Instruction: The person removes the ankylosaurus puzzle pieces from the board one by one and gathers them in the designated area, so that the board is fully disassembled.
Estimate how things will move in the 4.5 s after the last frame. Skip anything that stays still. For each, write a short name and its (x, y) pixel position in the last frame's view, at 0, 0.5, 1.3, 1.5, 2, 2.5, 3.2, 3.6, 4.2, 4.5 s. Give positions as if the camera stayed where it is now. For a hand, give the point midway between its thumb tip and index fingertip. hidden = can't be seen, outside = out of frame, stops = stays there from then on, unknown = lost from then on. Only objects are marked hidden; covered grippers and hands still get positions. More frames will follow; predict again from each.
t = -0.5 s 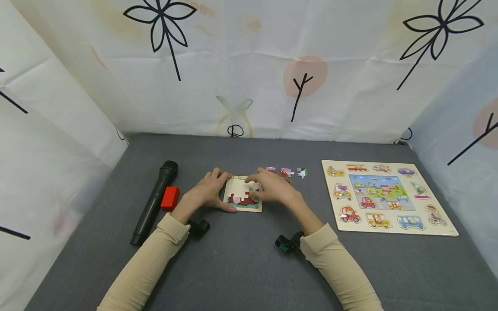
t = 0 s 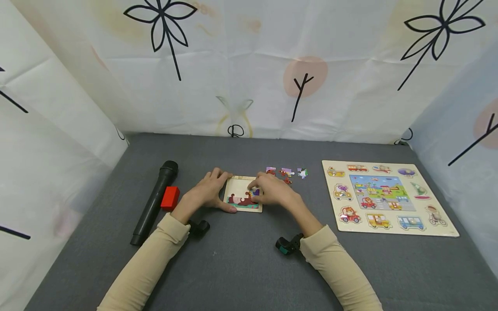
purple and blue puzzle piece: (254, 193) (254, 192) (254, 192) (254, 192) (254, 192) (254, 192) (257, 188) (266, 186) (292, 184) (302, 185)
right hand: (248, 196) (248, 197) (249, 196) (249, 196) (249, 196) (249, 195) (253, 191) (261, 189) (286, 187) (297, 188)

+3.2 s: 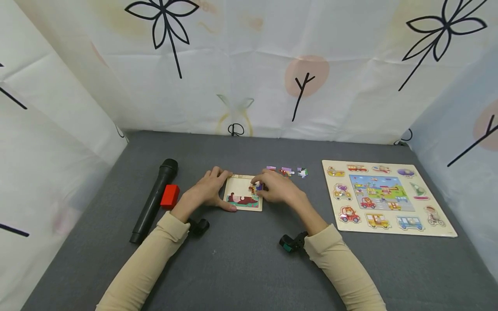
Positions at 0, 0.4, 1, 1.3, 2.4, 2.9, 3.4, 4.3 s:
purple and blue puzzle piece: (257, 187) (266, 185) (292, 184) (302, 185) stops
right hand: (253, 190) (261, 188) (286, 186) (297, 187) (299, 187) (298, 184) (286, 178) (242, 183)

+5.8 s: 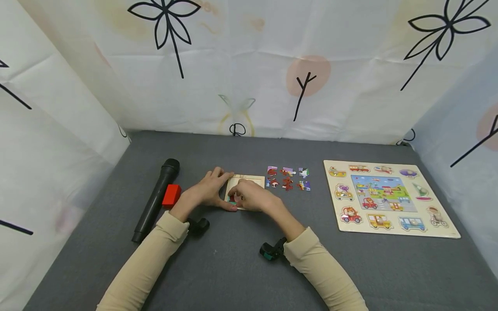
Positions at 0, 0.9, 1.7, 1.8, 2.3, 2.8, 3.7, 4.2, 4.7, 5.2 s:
teal corner puzzle piece with dinosaur tail: (233, 200) (232, 199) (233, 199) (233, 199) (233, 200) (235, 196) (264, 194) (271, 195) stops
right hand: (231, 202) (231, 203) (229, 201) (229, 202) (228, 203) (230, 200) (262, 199) (267, 197) stops

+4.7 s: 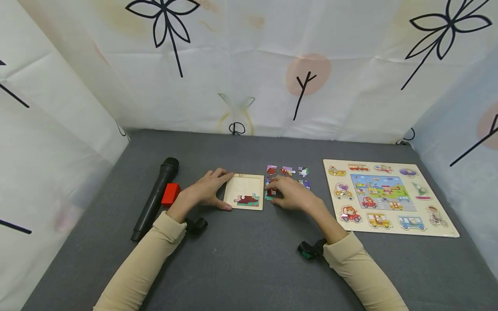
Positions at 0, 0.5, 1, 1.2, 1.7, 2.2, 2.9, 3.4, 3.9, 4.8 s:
dark red puzzle piece with green edge: (243, 200) (243, 200) (243, 200) (243, 200) (243, 200) (243, 199) (242, 197) (242, 197) (242, 197) (255, 195)
right hand: (267, 197) (268, 196) (259, 193) (251, 193) (234, 199) (238, 207) (237, 204) (237, 204) (235, 203) (250, 201)

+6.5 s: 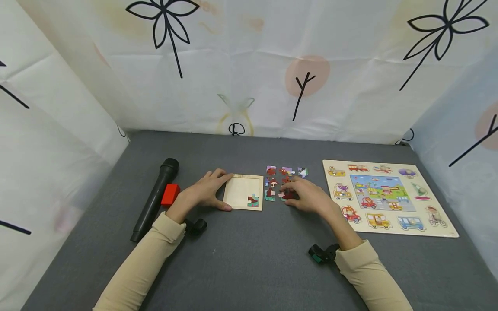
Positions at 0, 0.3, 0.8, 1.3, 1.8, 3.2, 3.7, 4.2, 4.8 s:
right hand: (282, 198) (283, 197) (284, 198) (281, 196) (259, 197) (247, 206) stops

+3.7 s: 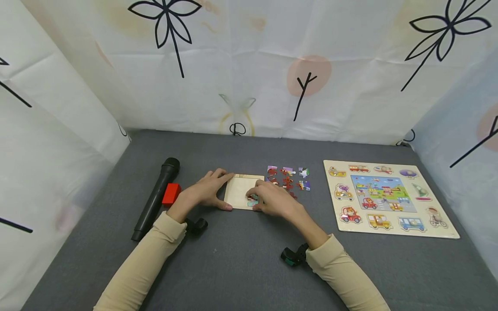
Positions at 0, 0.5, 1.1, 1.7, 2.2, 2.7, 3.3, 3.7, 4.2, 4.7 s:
teal corner puzzle piece with red patch: (253, 200) (252, 201) (255, 200) (272, 196) (299, 195) (304, 196) stops
right hand: (248, 205) (248, 206) (249, 204) (268, 200) (294, 198) (300, 200) stops

